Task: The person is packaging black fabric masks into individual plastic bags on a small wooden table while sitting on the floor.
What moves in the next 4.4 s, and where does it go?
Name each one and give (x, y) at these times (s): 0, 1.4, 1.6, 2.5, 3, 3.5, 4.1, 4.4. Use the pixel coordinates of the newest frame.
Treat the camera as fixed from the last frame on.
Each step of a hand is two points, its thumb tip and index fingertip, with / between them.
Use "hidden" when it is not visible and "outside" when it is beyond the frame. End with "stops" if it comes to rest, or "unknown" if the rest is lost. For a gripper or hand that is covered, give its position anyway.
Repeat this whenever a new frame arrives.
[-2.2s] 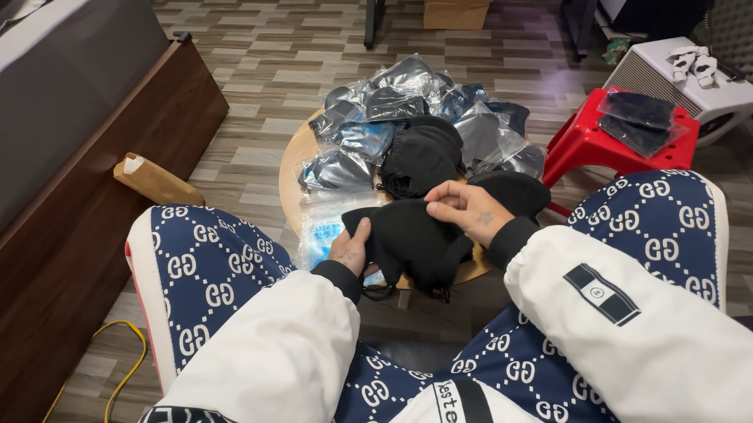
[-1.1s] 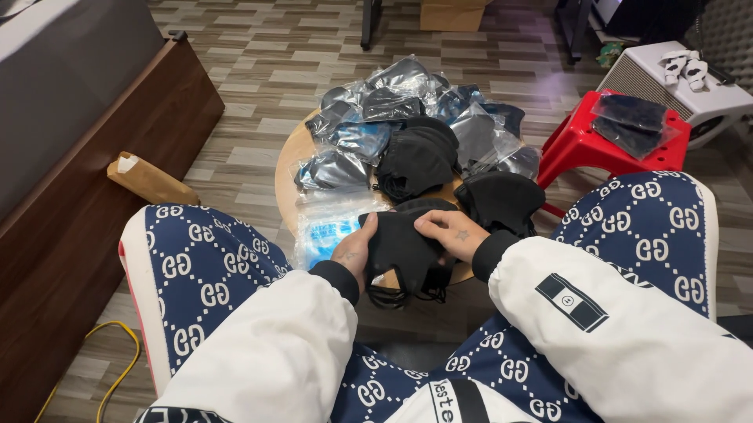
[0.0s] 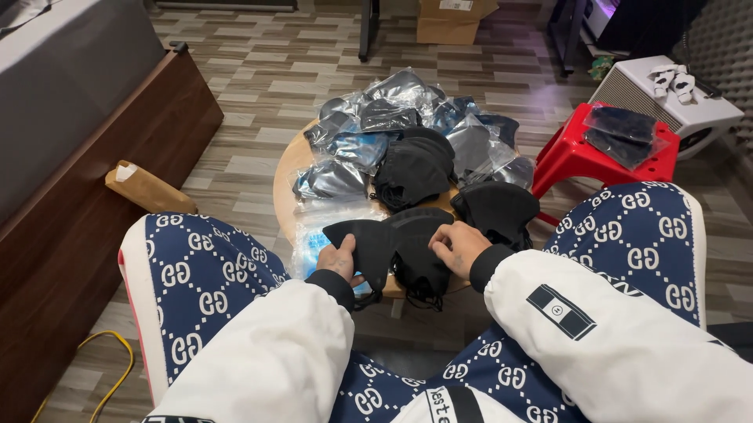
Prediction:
stack of black fabric masks: (365, 247) (374, 252) (360, 244) (397, 255) (402, 249) (401, 248) (376, 248) (370, 246)
black fabric mask: hidden (423, 244) (426, 237) (403, 253) hidden hidden hidden hidden
left hand: (354, 232)/(342, 244) (360, 232)/(349, 242) (345, 230)/(336, 240) (374, 211)/(379, 239) (392, 215)/(381, 234) (367, 208)/(383, 205) (364, 231)/(355, 244) (355, 231)/(346, 243)
right hand: (435, 246)/(434, 247) (443, 243)/(445, 232) (452, 218)/(451, 214) (423, 240)/(425, 232) (423, 232)/(418, 240) (420, 227)/(414, 239) (425, 236)/(421, 234) (432, 253)/(428, 250)

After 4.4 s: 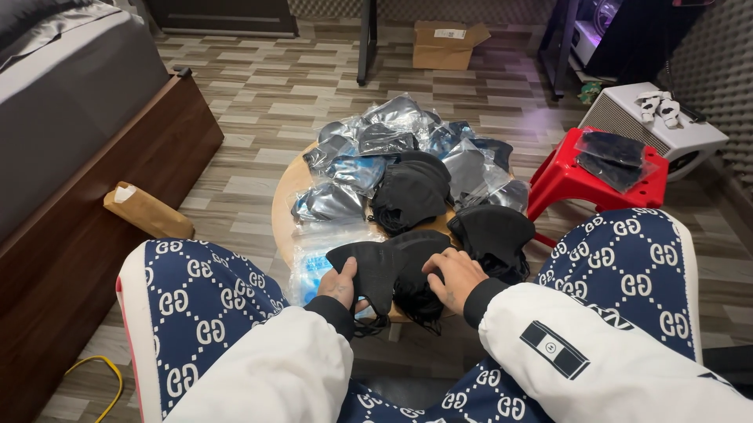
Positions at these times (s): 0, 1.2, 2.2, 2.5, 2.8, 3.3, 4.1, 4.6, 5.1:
stack of black fabric masks: (369, 270) (374, 275) (398, 277) (398, 275) (401, 268) (403, 273) (376, 276) stops
black fabric mask: hidden (429, 266) (404, 274) hidden hidden hidden hidden hidden hidden
left hand: (355, 255)/(346, 266) (358, 258)/(344, 269) (372, 232)/(372, 258) (373, 242)/(368, 259) (361, 230)/(377, 225) (384, 241)/(387, 245) (360, 259)/(347, 263) stops
right hand: (432, 277)/(428, 274) (447, 245)/(445, 236) (420, 260)/(423, 256) (418, 251)/(417, 250) (424, 244)/(413, 251) (419, 245)/(413, 254) (429, 273)/(427, 267) (430, 278)/(429, 269) (441, 244)/(440, 240)

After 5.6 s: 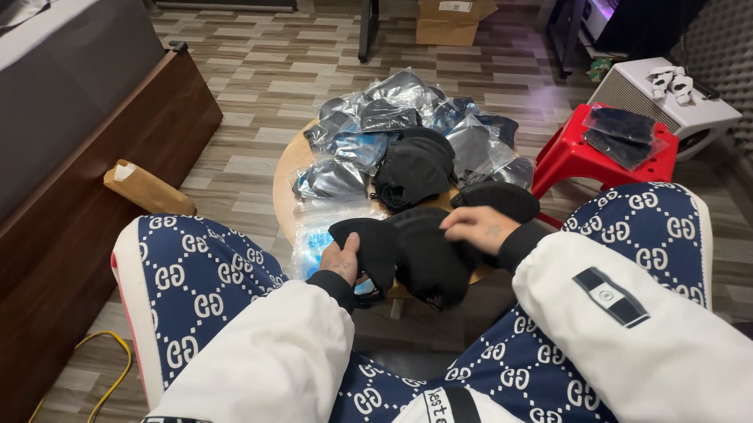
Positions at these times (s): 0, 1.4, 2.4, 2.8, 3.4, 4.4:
stack of black fabric masks: (371, 247) (401, 248) (387, 255) (386, 255) (391, 255) (366, 242)
left hand: (358, 231)/(348, 239) (359, 211)/(380, 206) (374, 238)/(366, 247) (376, 238)/(364, 245) (376, 239)/(363, 247) (352, 231)/(343, 238)
right hand: (449, 231)/(444, 227) (425, 229)/(420, 242) (436, 253)/(434, 250) (437, 254)/(433, 250) (440, 254)/(441, 241) (453, 209)/(447, 207)

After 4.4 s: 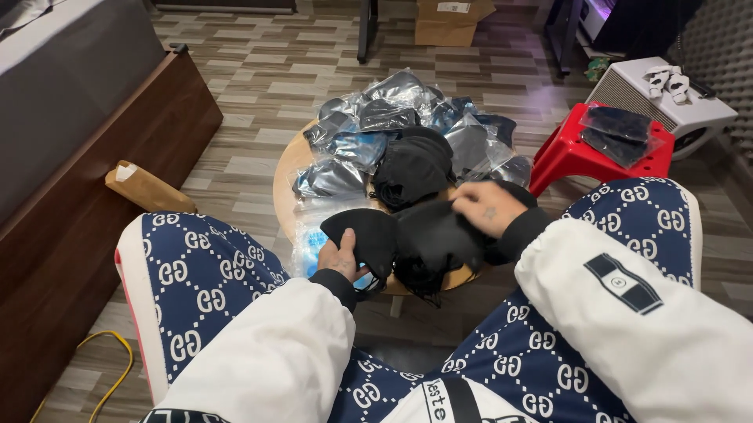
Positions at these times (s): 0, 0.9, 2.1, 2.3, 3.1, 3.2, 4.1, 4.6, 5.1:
stack of black fabric masks: (367, 239) (395, 250) (398, 254) (380, 252) (386, 253) (386, 253) (374, 236) (397, 257) (402, 252)
black fabric mask: (439, 235) (402, 247) hidden hidden hidden hidden hidden hidden hidden
black fabric mask: hidden hidden hidden hidden hidden hidden (400, 270) (404, 255) hidden
left hand: (353, 227)/(344, 235) (387, 200)/(384, 231) (396, 235)/(385, 244) (372, 235)/(360, 245) (371, 235)/(356, 244) (371, 235)/(356, 244) (369, 237)/(360, 242) (398, 236)/(395, 240) (387, 219)/(384, 234)
right hand: (453, 205)/(447, 204) (422, 226)/(426, 219) (418, 226)/(420, 234) (429, 236)/(432, 236) (432, 249)/(431, 241) (435, 244)/(436, 236) (419, 249)/(415, 243) (423, 238)/(426, 236) (421, 230)/(421, 236)

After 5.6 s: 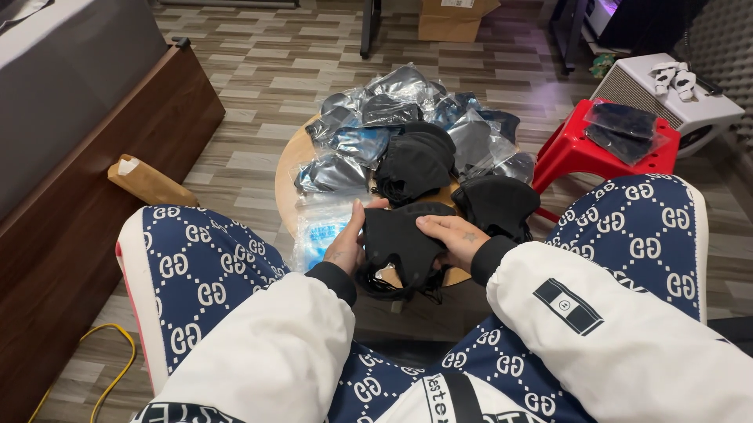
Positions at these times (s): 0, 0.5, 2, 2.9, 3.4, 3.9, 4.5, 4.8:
stack of black fabric masks: (400, 243) (387, 249) (374, 243) (397, 250) (402, 247) (401, 240) (388, 247) (387, 248)
black fabric mask: hidden hidden (437, 219) (409, 247) hidden hidden hidden hidden
left hand: (359, 200)/(381, 198) (388, 230)/(370, 244) (360, 227)/(347, 236) (400, 215)/(395, 232) (395, 210)/(385, 229) (363, 200)/(379, 196) (386, 229)/(372, 242) (387, 228)/(369, 239)
right hand: (419, 219)/(411, 229) (424, 224)/(425, 229) (466, 199)/(465, 196) (424, 232)/(427, 232) (423, 222)/(422, 234) (420, 217)/(412, 230) (430, 224)/(435, 230) (441, 244)/(445, 242)

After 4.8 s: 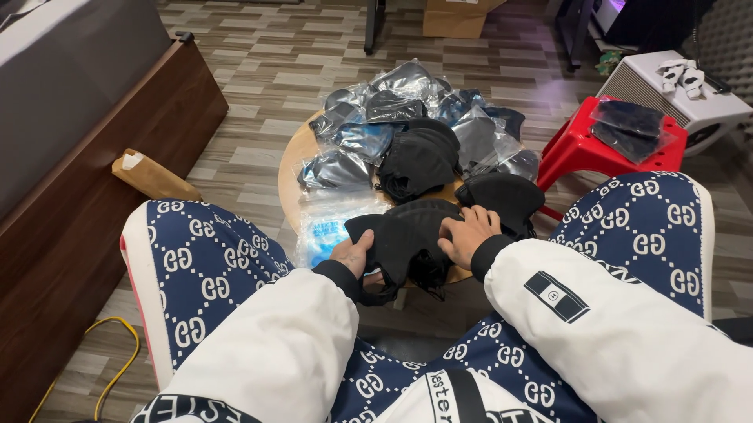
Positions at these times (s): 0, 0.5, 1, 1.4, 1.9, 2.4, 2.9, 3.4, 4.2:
stack of black fabric masks: (388, 244) (383, 241) (369, 228) (394, 243) (403, 244) (402, 234) (406, 237) (381, 240) (383, 240)
black fabric mask: hidden (433, 228) (411, 243) (403, 241) hidden hidden hidden hidden hidden
left hand: (389, 224)/(371, 235) (376, 223)/(362, 232) (377, 219)/(367, 228) (388, 226)/(383, 231) (396, 212)/(387, 233) (357, 193)/(378, 188) (382, 211)/(382, 222) (385, 225)/(368, 233) (372, 225)/(355, 231)
right hand: (442, 241)/(447, 238) (451, 215)/(451, 202) (434, 226)/(429, 220) (430, 226)/(435, 226) (429, 227)/(435, 226) (425, 217)/(419, 223) (421, 215)/(420, 223) (433, 238)/(435, 237) (447, 218)/(444, 211)

